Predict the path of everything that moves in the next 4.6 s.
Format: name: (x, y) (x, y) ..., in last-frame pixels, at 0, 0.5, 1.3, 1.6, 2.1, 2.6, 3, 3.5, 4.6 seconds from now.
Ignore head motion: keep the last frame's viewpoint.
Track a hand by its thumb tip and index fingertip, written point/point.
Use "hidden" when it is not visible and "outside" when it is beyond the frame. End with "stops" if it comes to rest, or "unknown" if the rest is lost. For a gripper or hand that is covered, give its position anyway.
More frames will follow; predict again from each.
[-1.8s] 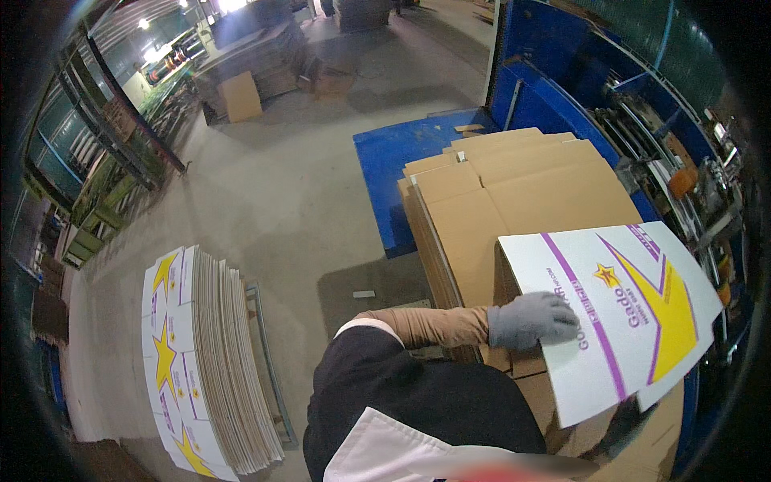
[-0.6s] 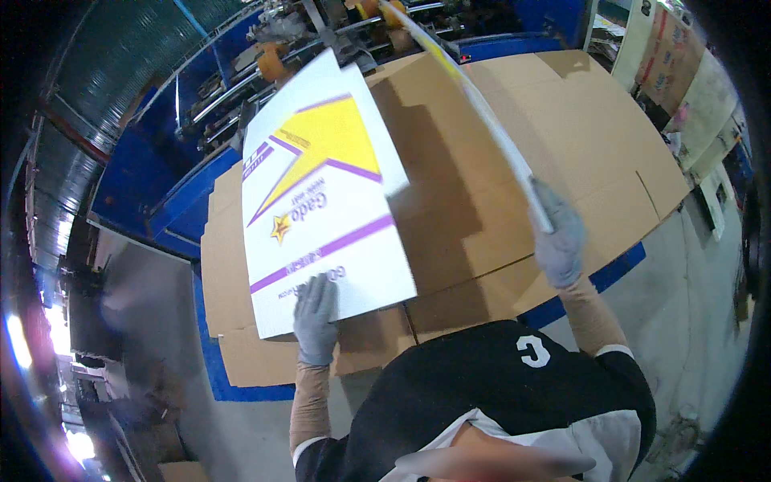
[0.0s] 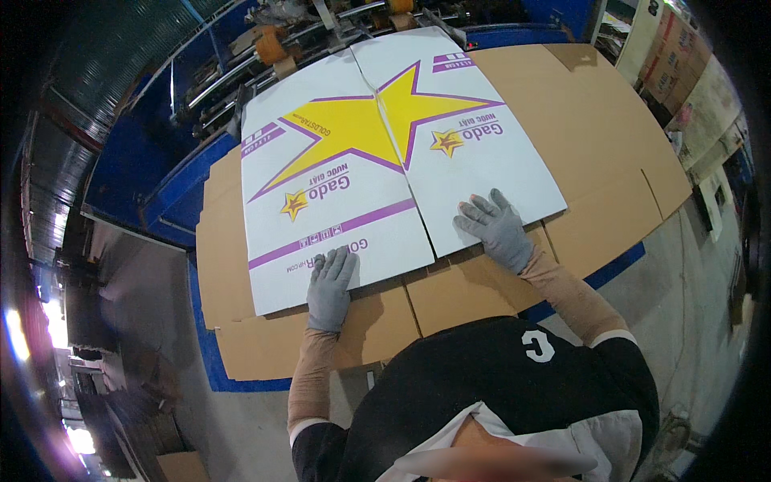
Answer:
printed cardboard box blank with yellow star: (398, 163) (397, 167) outside outside outside outside outside hidden hidden
printed cardboard box blank with yellow star: (578, 169) (578, 169) (578, 169) (578, 169) (578, 169) (578, 169) (578, 169) (578, 169) (457, 303)
left hand: (339, 279)/(351, 254) (336, 267)/(332, 239) unknown
right hand: (479, 229)/(460, 219) (474, 204)/(454, 188) unknown

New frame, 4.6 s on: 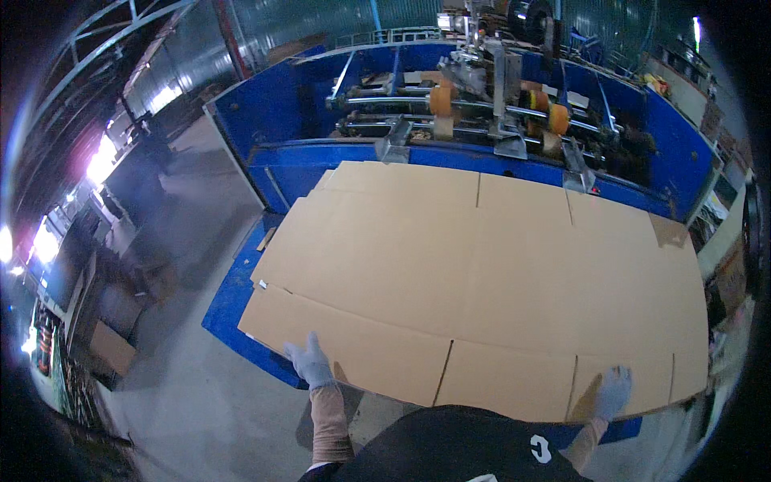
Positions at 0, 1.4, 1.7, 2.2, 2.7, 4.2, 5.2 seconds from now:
printed cardboard box blank with yellow star: (500, 283) (532, 284) (556, 289) (558, 292) (528, 266) (497, 259) (511, 236)
left hand: (308, 334)/(290, 338) (425, 361)/(430, 335) (385, 329)/(383, 306) (289, 275)/(285, 257) (398, 332)/(419, 315) (349, 200)/(342, 201) (425, 341)/(434, 315)
right hand: (608, 374)/(618, 366) (559, 222)/(536, 222) (589, 303)/(582, 303) (654, 417)/(658, 405) (567, 345)/(572, 321) (596, 221)/(591, 227) (536, 357)/(550, 324)

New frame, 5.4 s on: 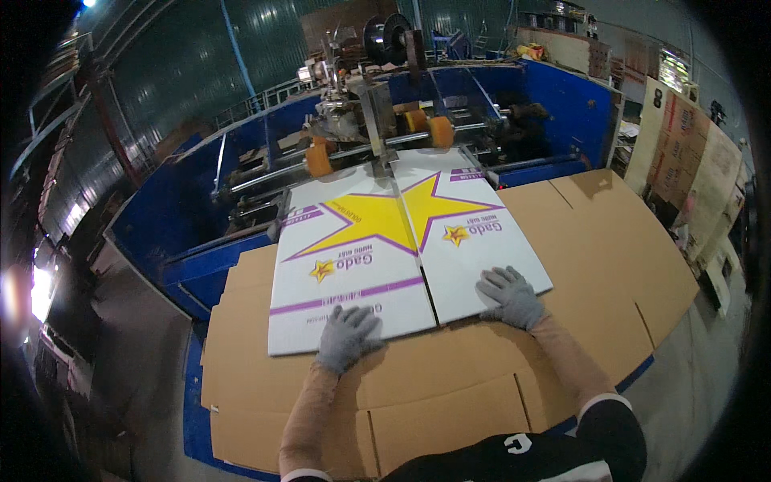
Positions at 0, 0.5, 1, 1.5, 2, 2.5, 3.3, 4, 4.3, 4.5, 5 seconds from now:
printed cardboard box blank with yellow star: (412, 235) (390, 187) (390, 187) (390, 187) (390, 187) (390, 187) hidden hidden hidden hidden hidden
printed cardboard box blank with yellow star: (440, 355) (440, 355) (397, 395) (426, 403) (478, 382) (472, 357) (456, 342) (442, 313) (438, 311) (436, 320) (422, 296)
left hand: (378, 343)/(372, 319) (303, 418)/(271, 425) (261, 452)/(255, 447) (260, 448)/(257, 439) (334, 445)/(353, 420) (348, 443)/(347, 421) (290, 411)/(285, 384) (370, 416)/(385, 397) (366, 390)/(378, 370) (367, 429)/(364, 410) outside
right hand: (483, 316)/(481, 283) (471, 244)/(480, 223) (505, 339)/(508, 320) (488, 373)/(490, 355) (511, 265)/(473, 289) (500, 305)/(478, 309) (602, 334)/(614, 315) (502, 385)/(487, 372) (492, 361)/(477, 350) (507, 347)/(496, 333) (558, 398)/(559, 387)

